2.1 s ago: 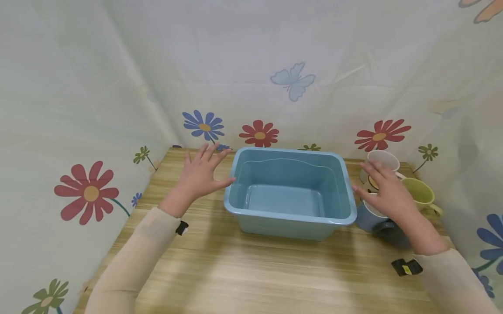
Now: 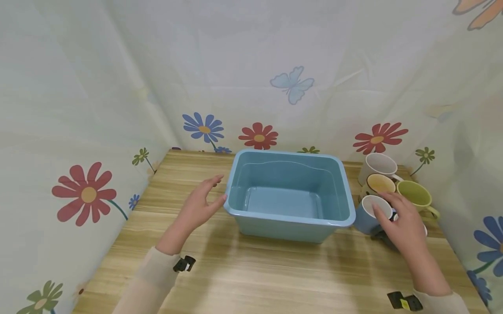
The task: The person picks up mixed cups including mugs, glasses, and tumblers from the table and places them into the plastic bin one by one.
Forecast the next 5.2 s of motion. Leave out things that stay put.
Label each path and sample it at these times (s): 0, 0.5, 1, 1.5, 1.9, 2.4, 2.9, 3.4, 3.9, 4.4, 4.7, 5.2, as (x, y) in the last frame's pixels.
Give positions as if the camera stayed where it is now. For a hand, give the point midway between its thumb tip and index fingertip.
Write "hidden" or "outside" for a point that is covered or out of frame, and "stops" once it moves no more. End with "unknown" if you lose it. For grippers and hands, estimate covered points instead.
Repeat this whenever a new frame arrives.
right hand: (368, 198) (374, 202) (385, 210) (394, 216) (398, 217) (396, 218) (396, 219) (395, 219) (394, 223) stops

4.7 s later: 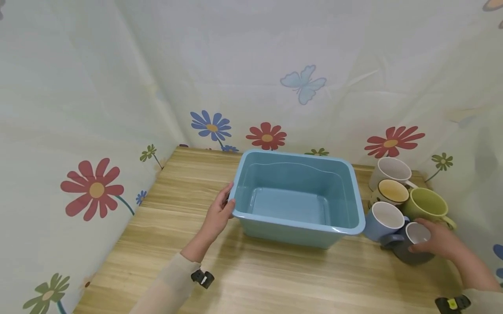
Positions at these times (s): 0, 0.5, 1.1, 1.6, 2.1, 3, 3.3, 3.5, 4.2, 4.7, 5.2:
dark gray mug: (414, 242) (419, 243) (429, 240) (437, 234) (438, 220) (423, 191) (405, 181) (395, 176) (361, 167) (342, 168) (325, 169)
right hand: (406, 232) (409, 232) (420, 230) (427, 225) (428, 210) (415, 184) (398, 172) (385, 168) (352, 162) (332, 162) (313, 163)

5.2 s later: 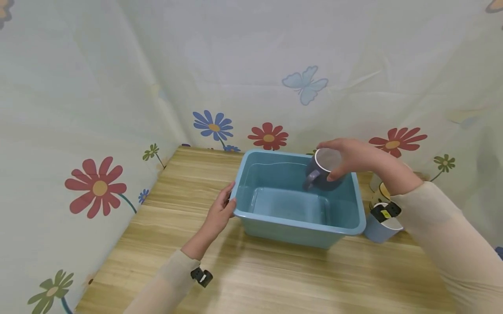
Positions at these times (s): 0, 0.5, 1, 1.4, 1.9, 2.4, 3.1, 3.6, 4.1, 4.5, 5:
dark gray mug: (326, 169) (310, 170) (296, 173) (288, 176) (281, 182) (277, 187) (273, 191) (269, 192) (267, 194) stops
right hand: (314, 164) (299, 164) (286, 167) (278, 169) (270, 175) (266, 180) (262, 183) (259, 185) (256, 186) stops

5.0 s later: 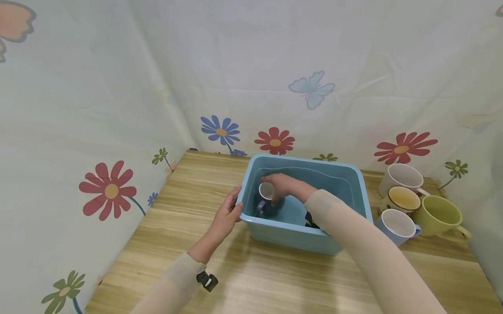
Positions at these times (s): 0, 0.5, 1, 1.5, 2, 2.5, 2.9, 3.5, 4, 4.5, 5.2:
right hand: (260, 191) (259, 190) (258, 191) (258, 191) (257, 191) (259, 184) (260, 174) (265, 165) (281, 154) (301, 158) (342, 161)

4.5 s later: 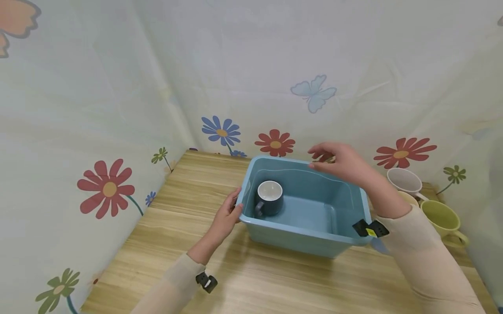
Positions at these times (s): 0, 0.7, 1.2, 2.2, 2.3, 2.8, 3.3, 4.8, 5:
light blue mug: (380, 243) (380, 243) (380, 243) (380, 243) (380, 243) (380, 243) (399, 231) (392, 233) (391, 232)
right hand: (302, 160) (343, 164) (364, 171) (382, 206) (383, 210) (384, 222) stops

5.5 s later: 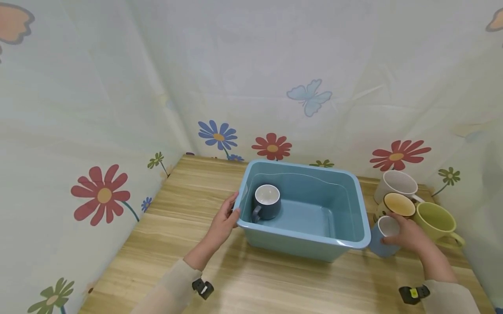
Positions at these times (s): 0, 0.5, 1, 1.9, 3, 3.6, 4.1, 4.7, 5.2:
light blue mug: (387, 236) (386, 237) (387, 237) (390, 232) (400, 217) (407, 202) (399, 192) (377, 181) (353, 177)
right hand: (377, 225) (378, 226) (378, 226) (381, 220) (394, 206) (400, 191) (392, 181) (369, 170) (345, 168)

